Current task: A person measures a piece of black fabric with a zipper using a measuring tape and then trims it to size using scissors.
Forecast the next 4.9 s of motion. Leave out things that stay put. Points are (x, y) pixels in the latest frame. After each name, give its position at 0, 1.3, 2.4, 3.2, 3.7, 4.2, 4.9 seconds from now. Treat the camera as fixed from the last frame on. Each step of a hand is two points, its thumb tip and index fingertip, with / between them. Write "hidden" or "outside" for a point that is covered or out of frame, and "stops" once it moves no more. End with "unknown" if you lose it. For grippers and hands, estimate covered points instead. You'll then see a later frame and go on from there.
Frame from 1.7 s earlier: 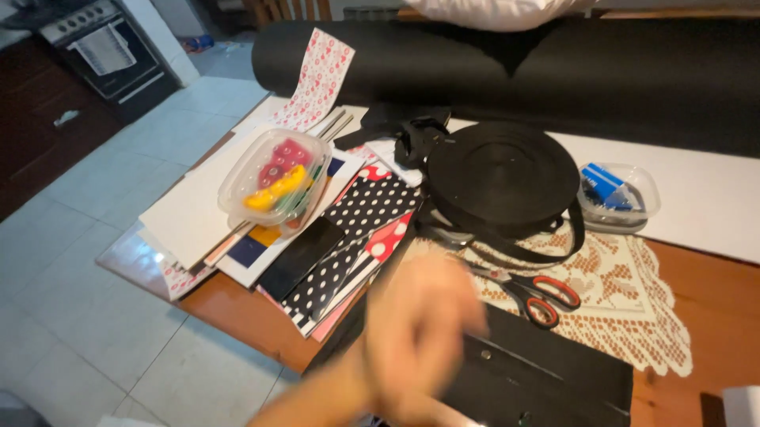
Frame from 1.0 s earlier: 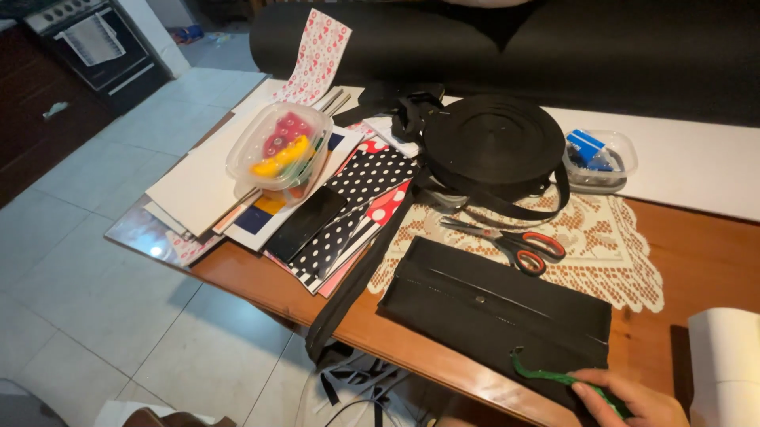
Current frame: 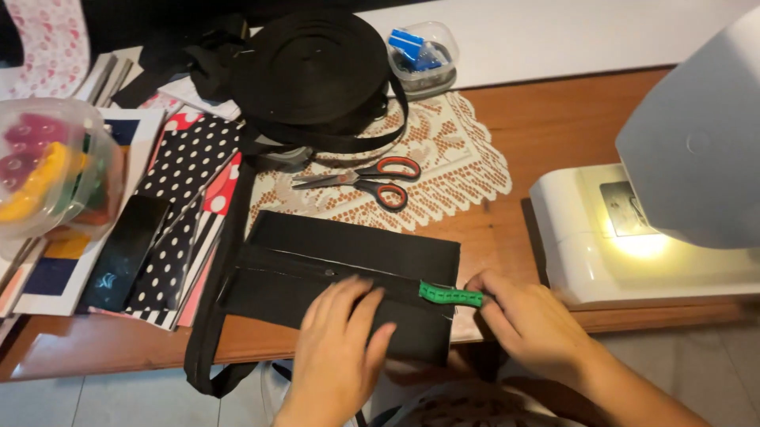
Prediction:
black fabric piece with zipper: (342, 285) (342, 271) (349, 263) (351, 264) (337, 276) (320, 282) (277, 277)
green measuring tape: (451, 295) (453, 266) (463, 257) (462, 260) (437, 254) (461, 320) (404, 346)
scissors with red and black handles: (363, 179) (363, 179) (363, 179) (363, 179) (363, 179) (360, 178) (448, 288)
left hand: (394, 326)/(384, 291) (442, 316)/(444, 267) (443, 313)/(447, 258) (444, 312)/(446, 257) (466, 324)/(441, 262) (443, 392)/(431, 306) (360, 417)/(378, 339)
right hand: (485, 301)/(472, 299) (482, 274)/(480, 271) (456, 260)/(490, 295) (459, 266)/(481, 289) (462, 277)/(450, 252) (392, 191)/(395, 178) (485, 306)/(499, 291)

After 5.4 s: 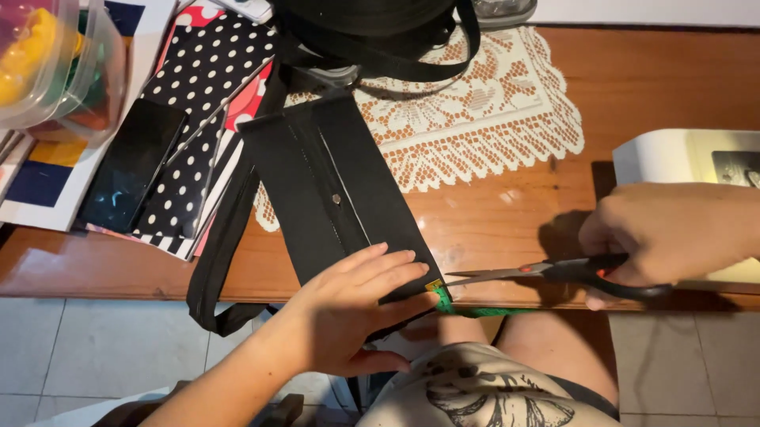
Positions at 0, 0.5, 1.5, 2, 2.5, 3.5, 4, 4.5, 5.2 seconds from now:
scissors with red and black handles: (553, 272) (524, 264) (501, 265) (494, 269) (490, 273) (485, 277) (488, 278) (487, 277) (480, 279)
left hand: (409, 368)/(429, 303) (399, 364)/(425, 302) (393, 367)/(421, 309) (394, 367)/(422, 310) (392, 368)/(422, 312) (392, 363)/(422, 315) (390, 359)/(422, 317) (382, 347)/(423, 317) (383, 340)/(426, 315)
right hand: (587, 306)/(627, 291) (570, 293)/(589, 279) (536, 295)/(558, 264) (530, 302)/(550, 261) (521, 318)/(544, 264) (516, 325)/(541, 266) (516, 319)/(546, 273) (520, 316)/(549, 265) (511, 320)/(535, 274)

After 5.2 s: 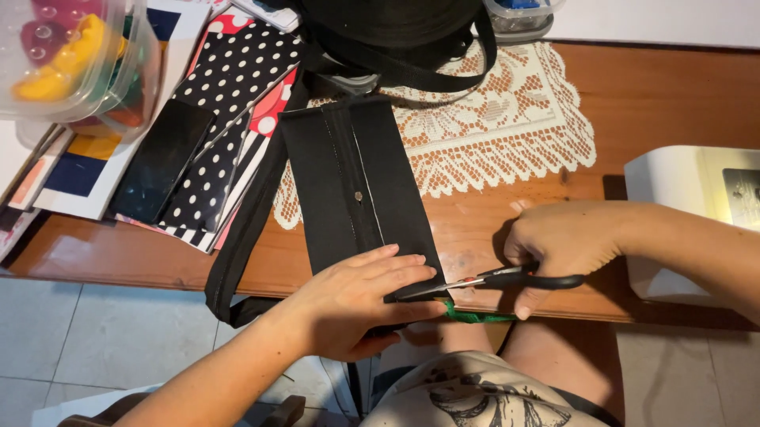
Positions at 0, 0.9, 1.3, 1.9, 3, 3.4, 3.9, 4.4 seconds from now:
green measuring tape: (467, 317) (475, 318) (484, 318) hidden (415, 308) (425, 318) (417, 315) (417, 314)
scissors with red and black handles: (492, 279) (532, 177) (515, 160) stops
left hand: (395, 333)/(439, 309) (378, 327)/(440, 313) (382, 313)/(440, 311) (377, 314)/(407, 318) (405, 315)/(413, 328) (404, 315)/(420, 325) (407, 317)/(417, 326) (405, 313)/(415, 317)
right hand: (521, 320)/(546, 277) (572, 210)/(576, 188) (554, 185)/(562, 163) (465, 316)/(485, 313) (417, 312)/(441, 300) (433, 317)/(451, 303) (426, 310)/(451, 297) (422, 309)/(447, 292)

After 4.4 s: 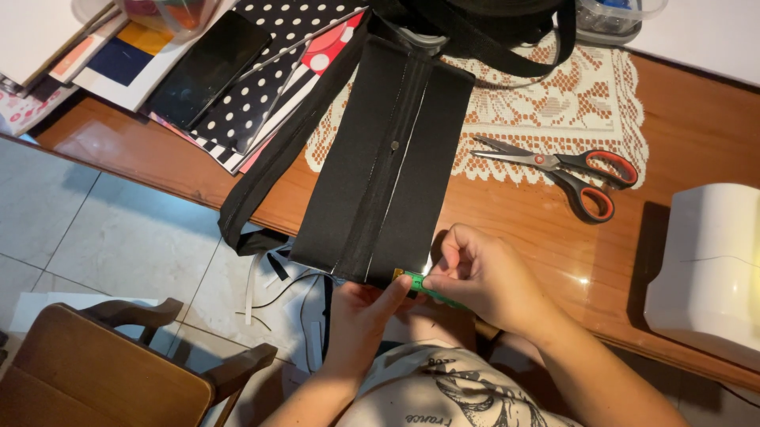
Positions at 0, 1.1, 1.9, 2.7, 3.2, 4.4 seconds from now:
black fabric piece with zipper: (385, 164) (390, 178) (410, 207) (431, 235) (440, 231) (443, 229)
green measuring tape: (420, 285) (440, 298) (471, 314) (505, 329) (527, 325) (545, 317)
scissors with red and black handles: (558, 164) (564, 160) (526, 309) (558, 324) (537, 386) (518, 392)
left hand: (409, 280)/(417, 287) (421, 291)/(402, 323) (453, 310)/(463, 331) (485, 342)/(489, 337) (496, 332)/(498, 331) (509, 316)/(512, 310)
right hand: (426, 281)/(456, 271) (604, 199)/(604, 182) (489, 346)/(507, 333) (505, 338)/(529, 337) (514, 424)/(526, 408) outside/(493, 424)

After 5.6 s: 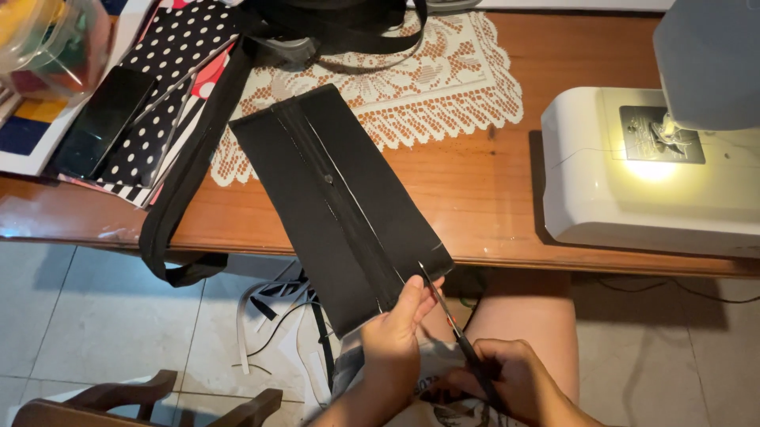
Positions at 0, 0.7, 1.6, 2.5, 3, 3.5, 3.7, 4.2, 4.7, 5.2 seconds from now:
black fabric piece with zipper: (337, 204) (350, 208) (346, 212) (313, 198) (327, 216) (327, 216) (327, 217) (329, 221) stops
scissors with red and black handles: (461, 337) (456, 328) (447, 319) (497, 343) (450, 326) (431, 328) (425, 327) (420, 331) stops
left hand: (417, 281)/(427, 273) (427, 282)/(443, 282) (423, 288)/(443, 297) (357, 297)/(383, 314) (368, 332)/(357, 310) (371, 338)/(369, 327) (369, 336)/(363, 337) (372, 342)/(367, 337) (371, 344)/(366, 334) (380, 346)/(366, 355)
right hand: (450, 378)/(457, 381) (443, 367)/(452, 360) (435, 354)/(433, 337) (502, 397)/(520, 376) (463, 372)/(484, 350) (442, 380)/(462, 353) (438, 374)/(455, 363) (433, 378)/(448, 365) (435, 378)/(457, 356) (435, 378)/(455, 356)

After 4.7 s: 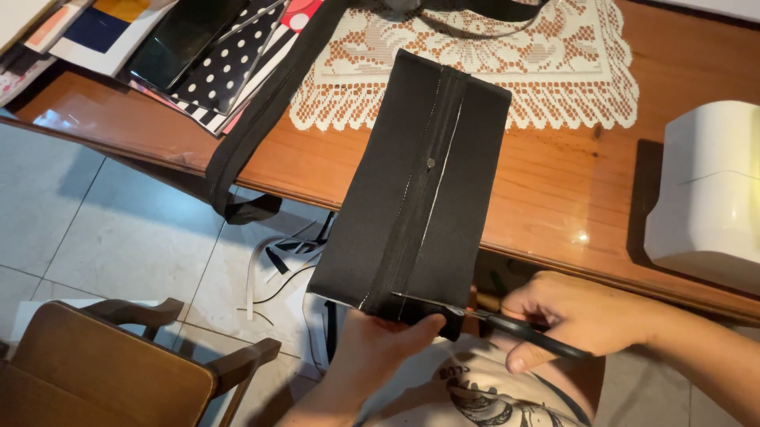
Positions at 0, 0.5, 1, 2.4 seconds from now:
left hand: (440, 319)/(431, 309) (445, 324)/(426, 329) (441, 325)/(431, 315) (448, 340)/(447, 334)

